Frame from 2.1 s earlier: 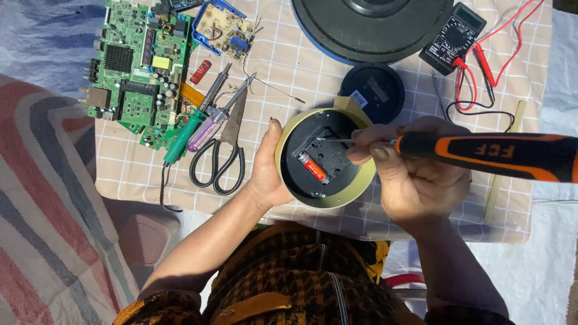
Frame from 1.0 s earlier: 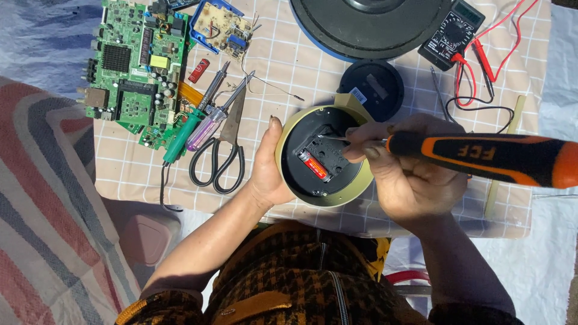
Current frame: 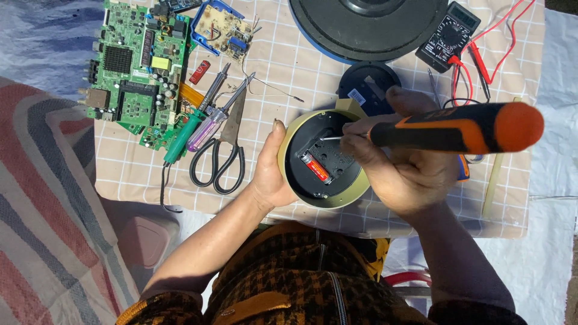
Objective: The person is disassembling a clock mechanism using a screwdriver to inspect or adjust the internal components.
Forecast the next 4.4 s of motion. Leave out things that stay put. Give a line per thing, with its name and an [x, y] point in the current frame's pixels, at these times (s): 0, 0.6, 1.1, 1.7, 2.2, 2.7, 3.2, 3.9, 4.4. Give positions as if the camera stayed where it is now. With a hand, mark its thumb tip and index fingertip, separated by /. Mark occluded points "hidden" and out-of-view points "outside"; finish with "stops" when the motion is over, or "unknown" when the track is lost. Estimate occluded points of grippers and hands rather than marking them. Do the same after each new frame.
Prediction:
round yellow-green clock with black back and red battery: [327, 158] [325, 157] [321, 154] [322, 135] [323, 123] stops
black and orange screwdriver: [420, 132] [411, 130] [412, 123] [393, 74] [362, 67] [365, 62] [369, 67] [361, 62] [361, 71]
left hand: [279, 124]/[332, 127] [276, 122]/[329, 125] [272, 122]/[324, 120] [272, 105]/[329, 106] [283, 96]/[329, 96] stops
right hand: [351, 135]/[362, 135] [340, 138]/[352, 120] [341, 144]/[363, 79] [424, 55]/[431, 5] [382, 60]/[357, 8] [345, 68]/[368, 49] [388, 59]/[364, 34] [357, 61]/[346, 52] [335, 84]/[367, 71]

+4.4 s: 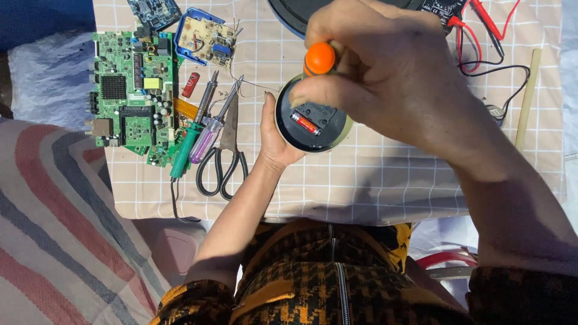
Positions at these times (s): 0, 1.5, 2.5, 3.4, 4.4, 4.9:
black and orange screwdriver: [318, 65] [318, 72] [315, 78] [312, 75] [312, 74] [313, 79]
right hand: [294, 83]/[325, 63] [308, 80]/[310, 64] [289, 96]/[315, 73] [284, 99]/[309, 67] [282, 105]/[306, 64] [310, 96]/[293, 53]

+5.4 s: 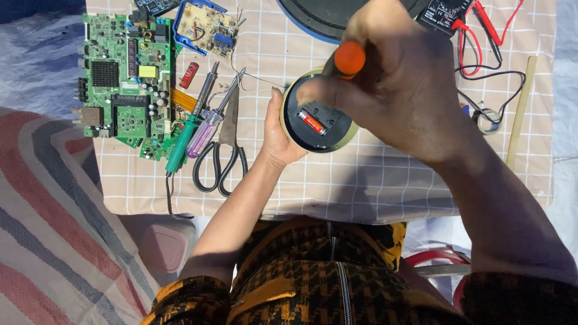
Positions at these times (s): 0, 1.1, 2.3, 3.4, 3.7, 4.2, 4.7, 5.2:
round yellow-green clock with black back and red battery: [321, 111] [319, 108] [315, 115] [303, 142] [318, 142] [319, 138] [315, 133] [316, 130]
black and orange screwdriver: [341, 66] [341, 72] [333, 82] [324, 181] [360, 161] [409, 132] [544, 149] [378, 147]
left hand: [276, 91]/[319, 92] [273, 90]/[320, 87] [269, 94]/[320, 88] [259, 117]/[312, 115] [265, 123]/[319, 115] [259, 119]/[317, 110] [256, 115]/[308, 103] [258, 115]/[313, 104]
right hand: [302, 87]/[353, 61] [344, 89]/[325, 45] [328, 101]/[320, 59] [327, 192]/[340, 148] [337, 201]/[375, 145] [410, 149]/[455, 101] [472, 131]/[466, 109] [313, 162]/[341, 120]

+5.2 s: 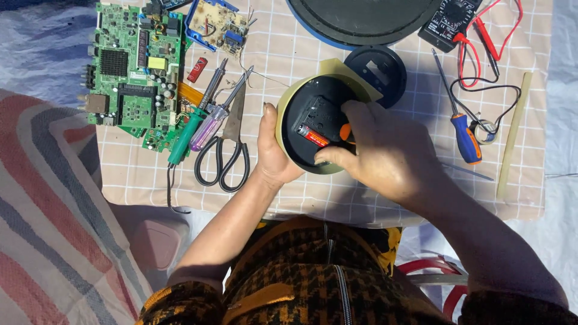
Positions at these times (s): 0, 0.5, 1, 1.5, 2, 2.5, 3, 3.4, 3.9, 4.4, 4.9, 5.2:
round yellow-green clock with black back and red battery: [325, 124] [324, 121] [232, 94] [158, 97] [224, 111] [244, 114] [246, 118] [251, 118] [268, 125] [279, 121] [292, 136] [293, 135]
black and orange screwdriver: [384, 144] [379, 143] [397, 129] [383, 134] [392, 136] stops
tiny metal part: hidden hidden hidden hidden hidden hidden hidden [312, 138] [292, 140] [304, 132] [329, 136] [330, 137]
left hand: [269, 106]/[323, 99] [268, 103]/[323, 97] [168, 100]/[210, 61] [100, 118]/[170, 60] [154, 111]/[206, 75] [172, 111]/[226, 80] [174, 110]/[232, 82] [187, 111]/[249, 86] [199, 113]/[259, 89] [217, 104]/[280, 89] [255, 101]/[288, 105] [263, 98]/[272, 104]
right hand: [319, 155]/[350, 115] [319, 143]/[347, 116] [358, 124]/[362, 109] [345, 129]/[349, 118] [300, 122]/[301, 122] [296, 121]/[304, 126] [315, 123]/[325, 131] [318, 135]/[321, 135] [297, 133]/[308, 136] [309, 128]/[315, 129] [329, 139]/[326, 137] [328, 142]/[327, 139]

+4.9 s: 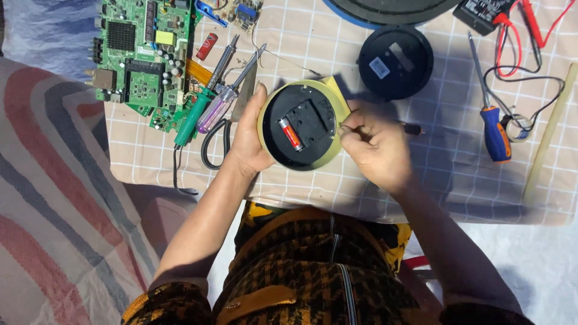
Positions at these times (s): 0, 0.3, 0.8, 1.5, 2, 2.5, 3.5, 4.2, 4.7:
round yellow-green clock with black back and red battery: [301, 125] [302, 124] [296, 115] [291, 111] stops
tiny metal part: [340, 127] [341, 128] [336, 137] [318, 145] [314, 138] [308, 134] [299, 132] [296, 134] [292, 131]
left hand: [263, 86]/[298, 92] [273, 82]/[282, 89] [269, 89]/[271, 78] [315, 142]/[322, 140] [308, 137]/[312, 137] [305, 136]/[309, 132] [296, 133]/[299, 131] [293, 135]/[295, 133] [290, 134]/[292, 131]
right hand: [340, 130]/[337, 128] [339, 133]/[338, 130] [339, 137]/[340, 136] [321, 143]/[322, 145] [318, 139]/[317, 137] [313, 132]/[307, 130] [301, 128]/[295, 130] [294, 135]/[293, 137] [294, 135]/[291, 130]

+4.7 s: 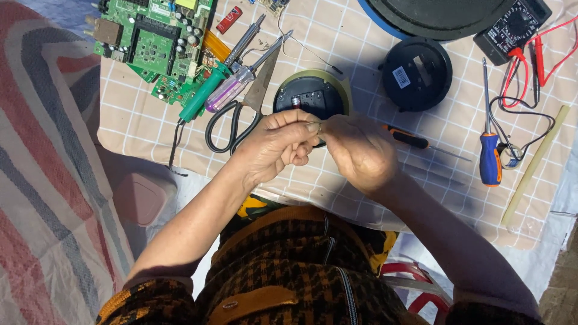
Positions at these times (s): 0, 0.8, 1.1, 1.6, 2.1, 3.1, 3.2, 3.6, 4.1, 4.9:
tiny metal part: [320, 125] [322, 126] hidden hidden hidden [309, 125] stops
left hand: [315, 128]/[316, 125] [304, 129]/[309, 121] [280, 111]/[282, 105] [291, 117]/[290, 109] [291, 117]/[290, 111] [307, 132]/[299, 122] stops

